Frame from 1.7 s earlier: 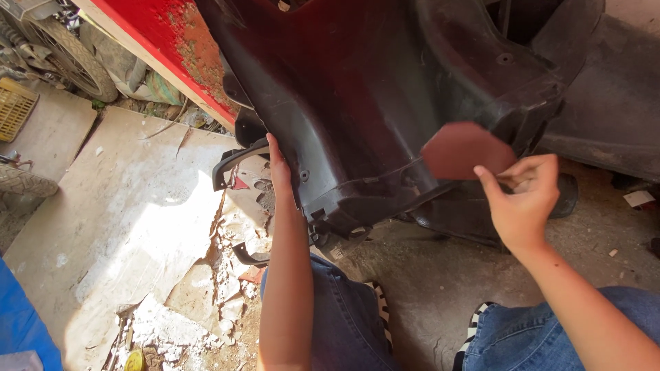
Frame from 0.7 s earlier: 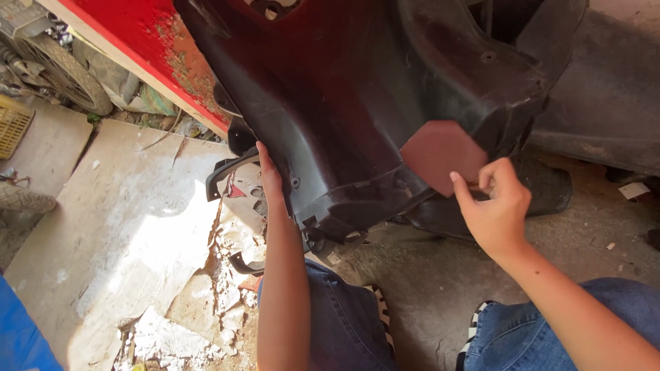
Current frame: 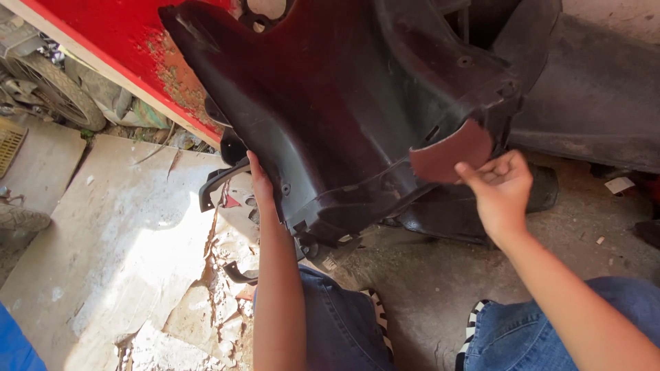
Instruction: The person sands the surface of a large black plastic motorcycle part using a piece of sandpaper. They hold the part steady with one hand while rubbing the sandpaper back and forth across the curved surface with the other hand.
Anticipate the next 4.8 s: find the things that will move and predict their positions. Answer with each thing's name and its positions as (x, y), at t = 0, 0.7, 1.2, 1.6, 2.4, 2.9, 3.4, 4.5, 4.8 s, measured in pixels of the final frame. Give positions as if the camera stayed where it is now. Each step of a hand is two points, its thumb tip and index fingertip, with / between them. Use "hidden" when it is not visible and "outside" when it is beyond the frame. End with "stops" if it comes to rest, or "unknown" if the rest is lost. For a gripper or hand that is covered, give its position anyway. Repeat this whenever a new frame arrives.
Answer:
reddish-brown sandpaper: (452, 155) (504, 104) (476, 119) (468, 125) (466, 136) (487, 126) (462, 127) (511, 92) (495, 120)
right hand: (469, 158)/(502, 163) (506, 122)/(534, 136) (488, 138)/(512, 107) (482, 138)/(503, 109) (471, 153)/(487, 129) (484, 143)/(502, 118) (473, 143)/(492, 116) (508, 116)/(529, 87) (499, 133)/(518, 108)

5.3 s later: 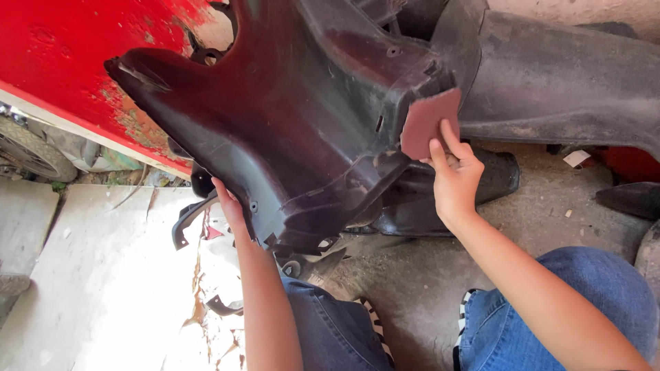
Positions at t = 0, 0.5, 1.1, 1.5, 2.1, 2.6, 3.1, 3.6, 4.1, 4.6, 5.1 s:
reddish-brown sandpaper: (430, 124) (425, 124) (442, 125) (431, 124) (451, 117) (416, 105) (419, 99) (417, 118) (426, 101) (402, 124) (414, 109)
right hand: (434, 141)/(445, 118) (426, 147)/(440, 120) (405, 160)/(453, 119) (409, 154)/(452, 117) (417, 136)/(474, 105) (394, 142)/(429, 100) (407, 142)/(410, 117) (416, 157)/(408, 136) (423, 147)/(412, 127) (413, 155)/(401, 137) (424, 149)/(409, 129)

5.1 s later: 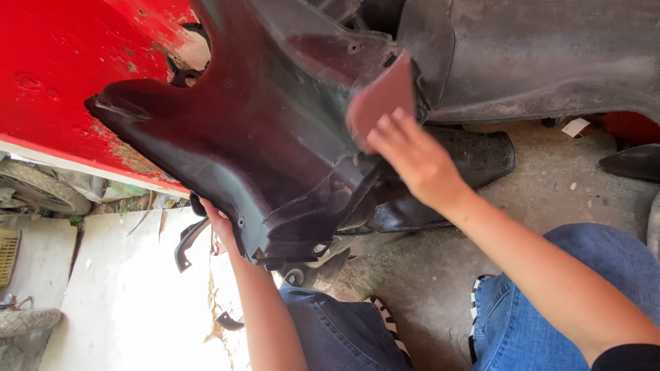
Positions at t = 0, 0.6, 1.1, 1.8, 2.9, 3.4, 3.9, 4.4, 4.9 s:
reddish-brown sandpaper: (383, 103) (384, 121) (402, 109) (395, 126) (381, 167) (361, 195) (370, 187) (379, 161) (371, 167)
right hand: (399, 142)/(380, 123) (398, 149)/(384, 132) (408, 149)/(395, 132) (409, 153)/(391, 141) (398, 183)/(379, 173) (387, 203)/(364, 201) (384, 189)/(384, 169) (385, 173)/(385, 150) (370, 183)/(373, 173)

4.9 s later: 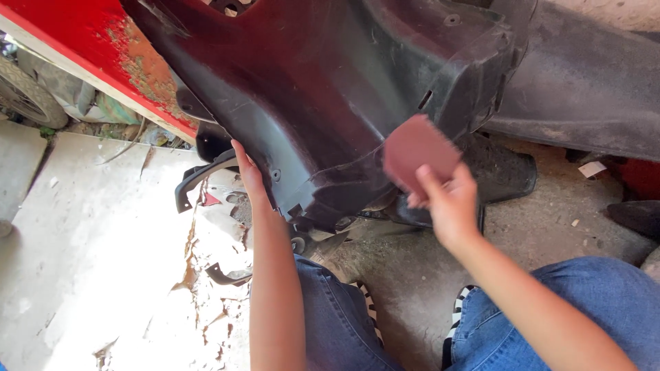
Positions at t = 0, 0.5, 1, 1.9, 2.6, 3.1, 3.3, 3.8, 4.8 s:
reddish-brown sandpaper: (421, 156) (406, 159) (396, 156) (368, 178) (396, 161) (402, 163) (421, 154) (431, 161) (407, 189)
right hand: (417, 171)/(419, 163) (412, 169)/(433, 154) (396, 177)/(383, 153) (359, 188)/(360, 163) (423, 180)/(392, 154) (428, 181)/(397, 157) (443, 171)/(413, 152) (449, 176)/(419, 156) (419, 200)/(396, 188)

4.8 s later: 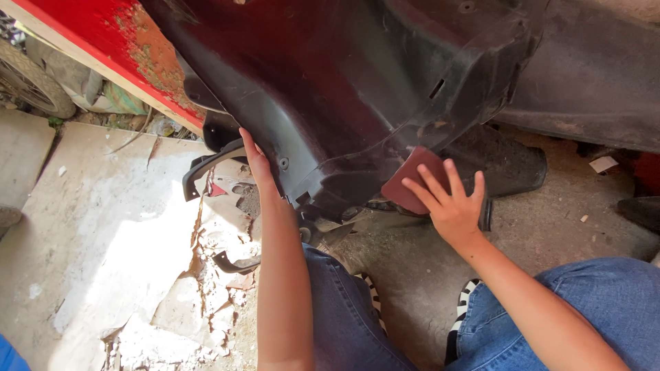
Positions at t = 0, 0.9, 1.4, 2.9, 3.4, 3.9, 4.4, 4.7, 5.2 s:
reddish-brown sandpaper: (416, 180) (371, 214) (375, 205) (341, 214) (346, 199) (344, 203) (355, 193) (354, 174) (373, 171)
right hand: (427, 192)/(404, 179) (387, 212)/(360, 210) (384, 214)/(361, 207) (348, 218)/(326, 212) (359, 204)/(335, 200) (364, 202)/(339, 195) (359, 208)/(356, 179) (369, 190)/(343, 164) (384, 191)/(361, 154)

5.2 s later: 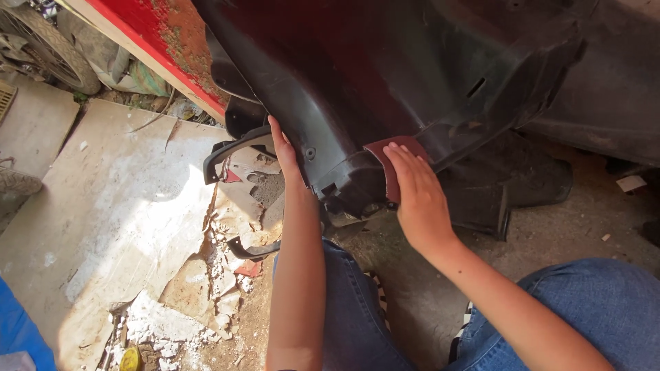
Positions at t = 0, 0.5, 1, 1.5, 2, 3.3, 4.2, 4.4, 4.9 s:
reddish-brown sandpaper: (398, 166) (391, 167) (386, 172) (390, 171) (416, 157) stops
right hand: (407, 187)/(388, 147) (408, 184)/(389, 147) (405, 186)/(382, 148) (410, 188)/(384, 146) (416, 182)/(397, 146) (433, 184)/(405, 145) (409, 191)/(411, 148) stops

